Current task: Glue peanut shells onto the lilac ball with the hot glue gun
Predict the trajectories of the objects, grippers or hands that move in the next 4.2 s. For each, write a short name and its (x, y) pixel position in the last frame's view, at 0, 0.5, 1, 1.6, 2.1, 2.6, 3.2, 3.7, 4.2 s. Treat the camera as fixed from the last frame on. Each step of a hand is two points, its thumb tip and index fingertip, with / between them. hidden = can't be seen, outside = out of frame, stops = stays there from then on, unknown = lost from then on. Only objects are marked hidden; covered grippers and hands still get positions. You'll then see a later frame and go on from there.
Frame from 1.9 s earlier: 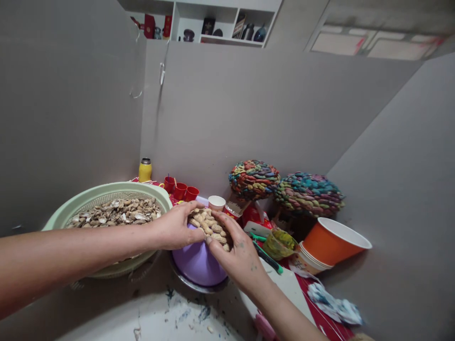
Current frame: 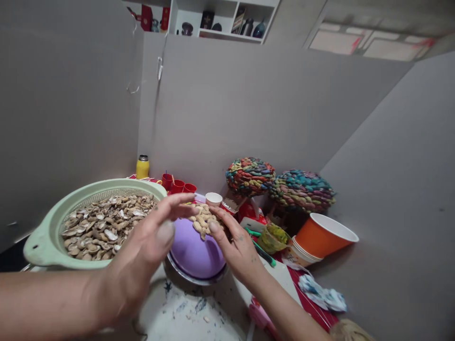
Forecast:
left hand: (171, 225)/(188, 201) (193, 334)/(220, 280) (204, 311)/(225, 257) outside/(228, 311) unknown
right hand: (211, 223)/(207, 208) (219, 216)/(207, 208) (220, 217)/(208, 208) (216, 215)/(206, 206) outside outside outside outside outside

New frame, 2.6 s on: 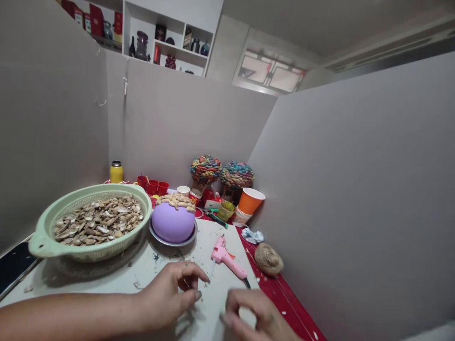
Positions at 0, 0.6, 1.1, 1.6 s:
left hand: (199, 296)/(208, 284) (207, 282)/(207, 266) (207, 287)/(209, 271) (210, 282)/(214, 271)
right hand: (223, 310)/(225, 316) (212, 293)/(211, 295) (221, 309)/(214, 317) outside

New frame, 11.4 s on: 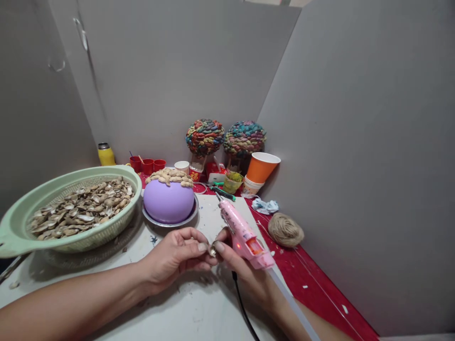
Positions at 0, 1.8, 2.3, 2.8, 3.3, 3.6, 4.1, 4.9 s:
pink hot glue gun: (243, 234) (191, 168) (201, 176) (204, 176) (205, 178) stops
peanut shell piece: (212, 251) hidden hidden (152, 181) (156, 181) (159, 181) (164, 180) hidden
left hand: (210, 246)/(205, 245) (197, 255)/(206, 249) (205, 249)/(192, 238) (146, 187)/(148, 190) (158, 184)/(166, 187) (161, 184)/(165, 187) (159, 181)/(161, 185) (161, 179)/(162, 186)
right hand: (216, 240)/(218, 247) (178, 178)/(179, 175) (189, 184)/(186, 188) (191, 184)/(185, 180) (191, 186)/(188, 173) stops

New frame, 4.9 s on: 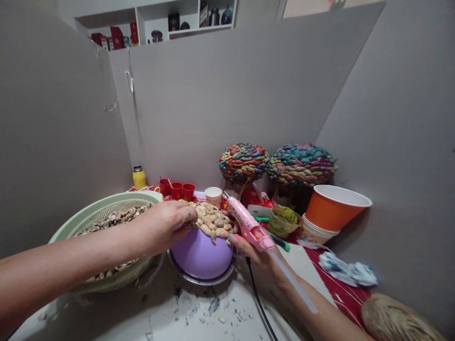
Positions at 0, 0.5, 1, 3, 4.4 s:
pink hot glue gun: (250, 225) (250, 226) (249, 227) (254, 216) outside
left hand: (192, 223)/(192, 231) (188, 225)/(196, 230) (186, 222)/(196, 230) outside/(193, 307) outside
right hand: (228, 233)/(225, 214) (230, 233)/(227, 226) (230, 234)/(230, 242) (239, 225)/(237, 224) outside

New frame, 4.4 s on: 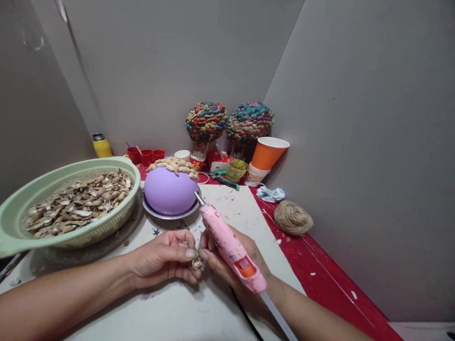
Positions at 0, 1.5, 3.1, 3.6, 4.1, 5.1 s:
pink hot glue gun: (230, 247) (244, 237) (254, 247) (232, 265) (227, 266) (227, 265)
peanut shell piece: (198, 262) (190, 252) (184, 239) (182, 235) stops
left hand: (198, 254)/(193, 251) (192, 246)/(189, 243) (181, 240)/(181, 232) (181, 231)/(180, 226) stops
right hand: (200, 258)/(212, 254) (217, 241)/(217, 242) (224, 246)/(226, 252) (219, 271)/(230, 278) (220, 273)/(226, 278) (217, 269)/(226, 276)

